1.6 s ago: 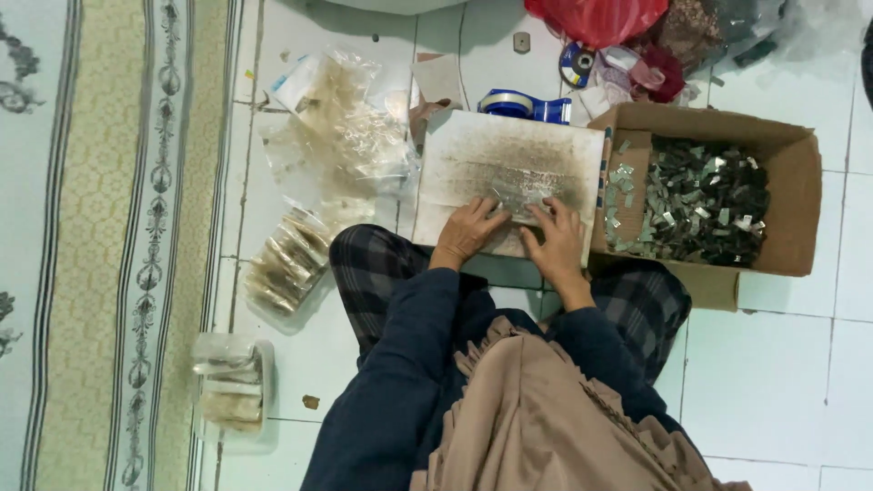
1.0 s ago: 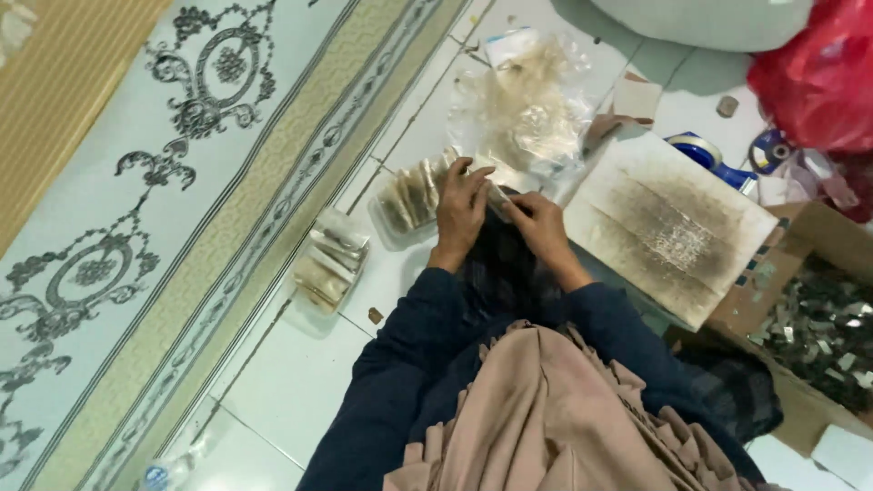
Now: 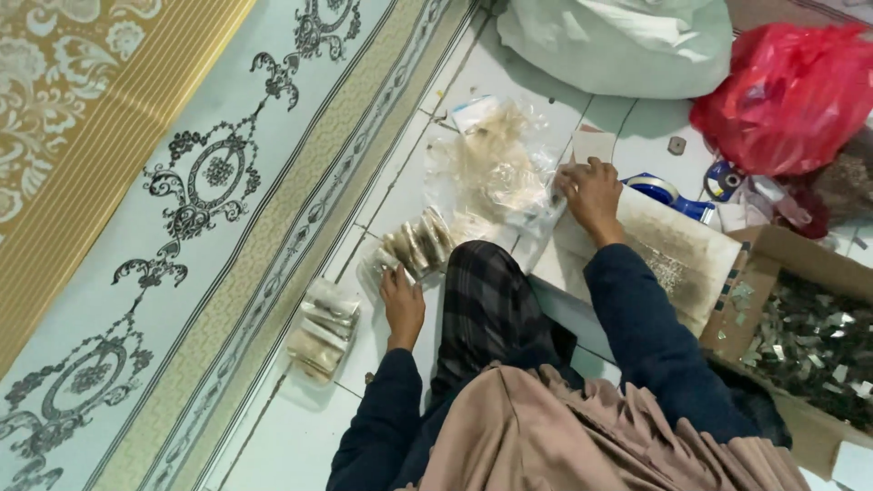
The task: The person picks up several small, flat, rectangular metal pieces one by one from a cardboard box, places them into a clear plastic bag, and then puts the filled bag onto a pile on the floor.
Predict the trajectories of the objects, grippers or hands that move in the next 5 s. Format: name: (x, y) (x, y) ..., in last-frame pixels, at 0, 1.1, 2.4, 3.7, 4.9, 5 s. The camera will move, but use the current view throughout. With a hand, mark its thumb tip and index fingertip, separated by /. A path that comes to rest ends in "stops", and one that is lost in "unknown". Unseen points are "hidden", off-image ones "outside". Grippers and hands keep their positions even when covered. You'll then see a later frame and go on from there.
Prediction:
brown and beige cloth: (591, 151) (566, 272) (579, 260) (584, 205) (590, 147) (590, 147)
left hand: (416, 285)/(401, 265) (520, 256)/(532, 254) (591, 257)/(588, 256) (628, 179)/(616, 154) (765, 303)/(790, 291) (751, 296)/(773, 286)
right hand: (562, 183)/(565, 173) (549, 273)/(553, 249) (592, 256)/(588, 247) (666, 217)/(623, 207) (718, 312)/(730, 300) (707, 312)/(696, 311)

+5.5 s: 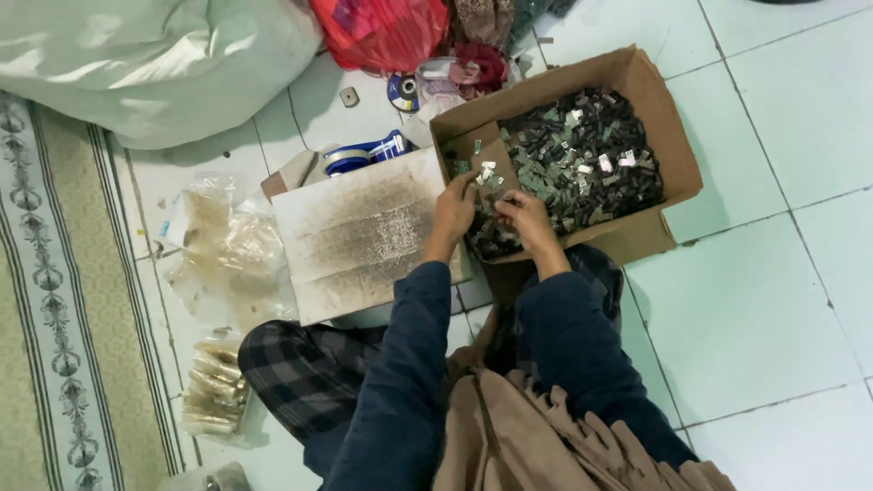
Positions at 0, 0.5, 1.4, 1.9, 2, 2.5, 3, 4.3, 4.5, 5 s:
first bunch of small metal pieces: (496, 207) (500, 201) (498, 216) (426, 231) (396, 239) stops
left hand: (471, 184)/(476, 171) (507, 198)/(504, 192) (490, 220)/(488, 207) (415, 237)/(415, 223) (389, 248)/(391, 233) (487, 206)/(490, 190) (492, 198)/(487, 185) (504, 168)/(502, 157) (502, 170)/(499, 156) (497, 176)/(496, 158)
right hand: (495, 204)/(498, 199) (498, 215)/(492, 198) (507, 207)/(507, 205) (429, 221)/(429, 216) (402, 241)/(393, 234) (510, 180)/(503, 163) (499, 185)/(488, 175) (516, 178)/(507, 160) stops

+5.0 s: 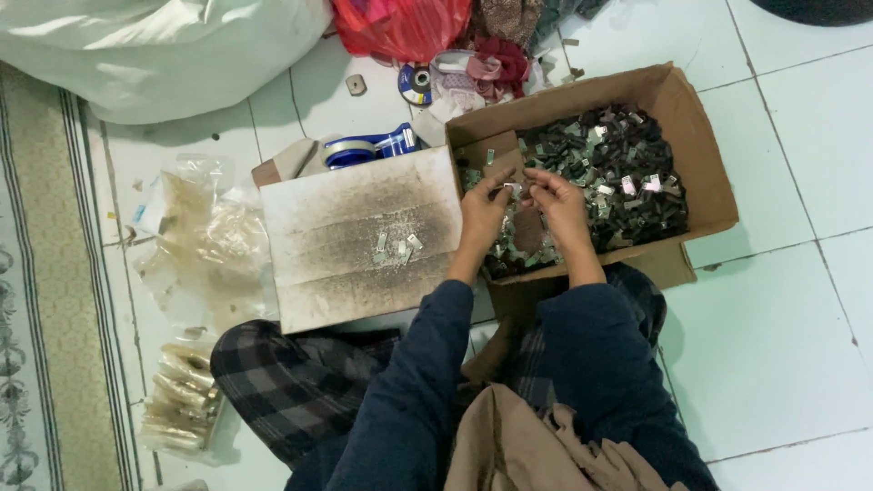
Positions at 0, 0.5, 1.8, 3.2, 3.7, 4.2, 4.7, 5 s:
second bunch of small metal pieces: (517, 188) (399, 219) hidden hidden hidden hidden hidden hidden
third bunch of small metal pieces: hidden hidden (518, 195) (510, 188) (495, 194) (412, 227) hidden hidden
left hand: (510, 187)/(510, 167) (374, 231)/(376, 208) (508, 191)/(509, 183) (501, 199)/(511, 169) (489, 208)/(486, 177) (418, 223)/(425, 200) (497, 225)/(497, 225) (492, 218)/(498, 221)
right hand: (532, 188)/(526, 168) (433, 219)/(414, 210) (526, 197)/(532, 192) (517, 187)/(519, 169) (505, 194)/(504, 181) (481, 204)/(471, 193) (511, 226)/(508, 212) (512, 227)/(510, 221)

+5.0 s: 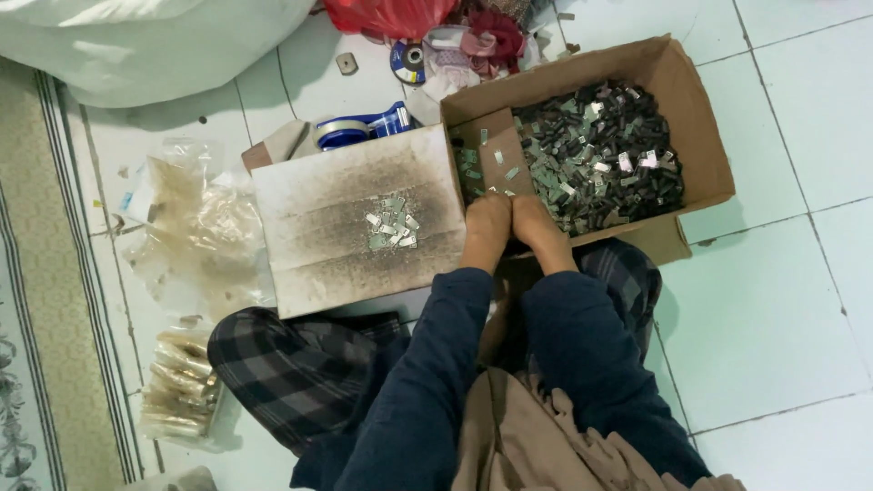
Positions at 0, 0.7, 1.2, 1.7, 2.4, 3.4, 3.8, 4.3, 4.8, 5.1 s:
small clear plastic bag: hidden hidden hidden hidden (239, 239) (239, 239) (235, 243) (278, 241) (346, 233) (356, 234)
fourth bunch of small metal pieces: hidden (513, 176) (515, 175) (502, 180) (371, 216) hidden hidden hidden hidden hidden
left hand: (491, 205)/(498, 209) (501, 162)/(506, 163) (511, 182)/(509, 162) (504, 188)/(502, 165) (343, 230)/(343, 205) (195, 272)/(169, 264) (187, 272)/(173, 254) (224, 246)/(200, 228) (264, 239)/(252, 225) (290, 251)/(275, 224)
right hand: (512, 214)/(509, 208) (534, 171)/(530, 159) (532, 173)/(528, 158) (521, 175)/(515, 158) (409, 213)/(390, 203) (235, 280)/(239, 275) (236, 282)/(237, 279) (256, 316)/(257, 248) (337, 246)/(338, 250) (331, 264)/(333, 262)

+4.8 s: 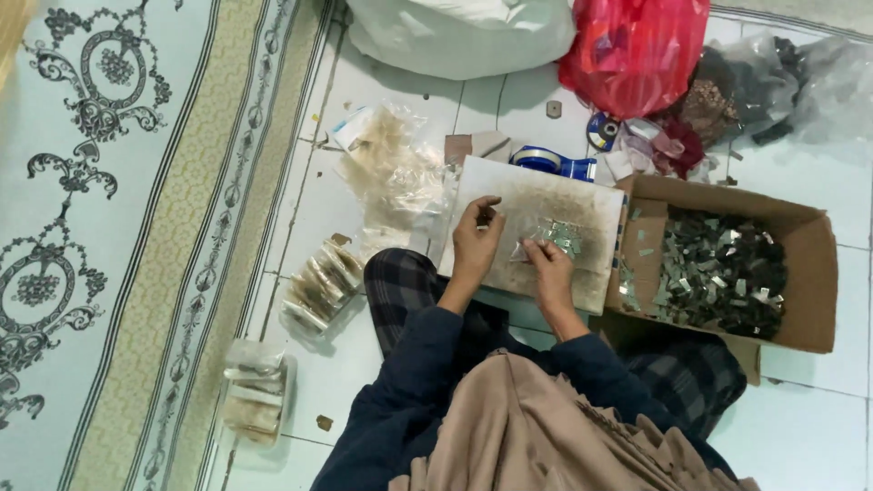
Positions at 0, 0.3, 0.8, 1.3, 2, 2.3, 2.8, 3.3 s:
small clear plastic bag: (516, 235) (527, 239) (534, 243) (538, 243) (527, 231) (522, 232) (540, 243) (535, 236)
left hand: (501, 214)/(496, 200) (520, 233)/(522, 208) (523, 238)/(539, 220) (528, 231)/(544, 226) (512, 216)/(523, 197) (511, 215)/(521, 191) (536, 242)/(541, 224) (522, 231)/(528, 206)
right hand: (527, 243)/(525, 246) (520, 255)/(520, 254) (559, 242)/(563, 227) (562, 246)/(563, 242) (561, 235)/(568, 217) (542, 247)/(548, 231) (574, 239)/(582, 217) (575, 226)/(570, 207)

